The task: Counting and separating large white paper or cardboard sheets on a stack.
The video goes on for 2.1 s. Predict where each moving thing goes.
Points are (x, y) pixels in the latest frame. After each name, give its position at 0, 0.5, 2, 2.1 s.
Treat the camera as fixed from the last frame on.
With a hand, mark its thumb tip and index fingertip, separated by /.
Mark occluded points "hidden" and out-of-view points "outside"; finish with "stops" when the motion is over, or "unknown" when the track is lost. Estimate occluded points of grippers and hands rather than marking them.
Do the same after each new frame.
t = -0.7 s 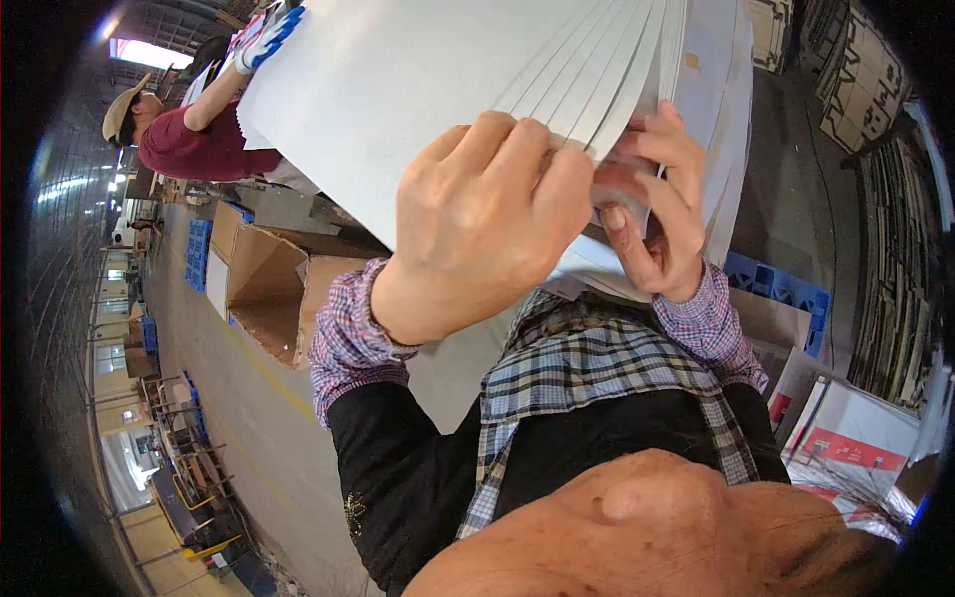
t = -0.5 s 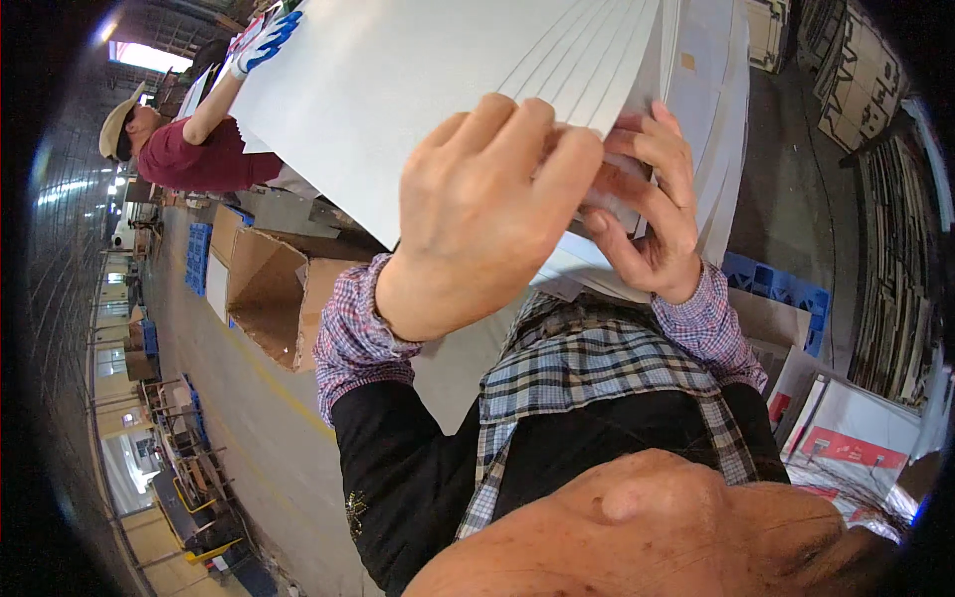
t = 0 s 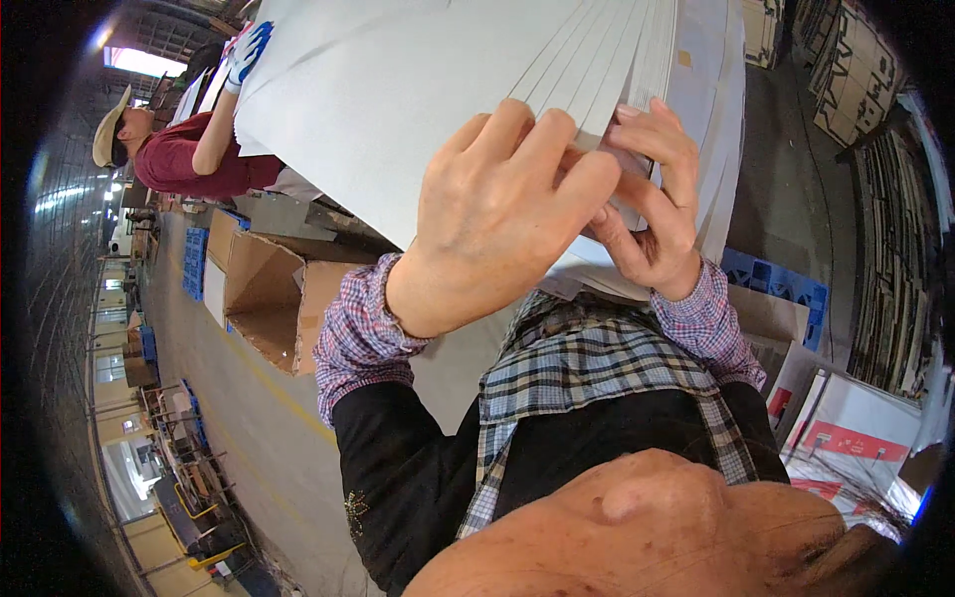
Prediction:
bunch of large white sheets: (440, 75) (450, 78) (497, 53) (501, 53)
left hand: (560, 187)/(571, 176) (537, 192)/(559, 159) (581, 245)/(569, 252) (585, 242)/(574, 249)
right hand: (580, 208)/(586, 171) (638, 189)/(632, 145) (665, 187)/(670, 171) (667, 188)/(673, 169)

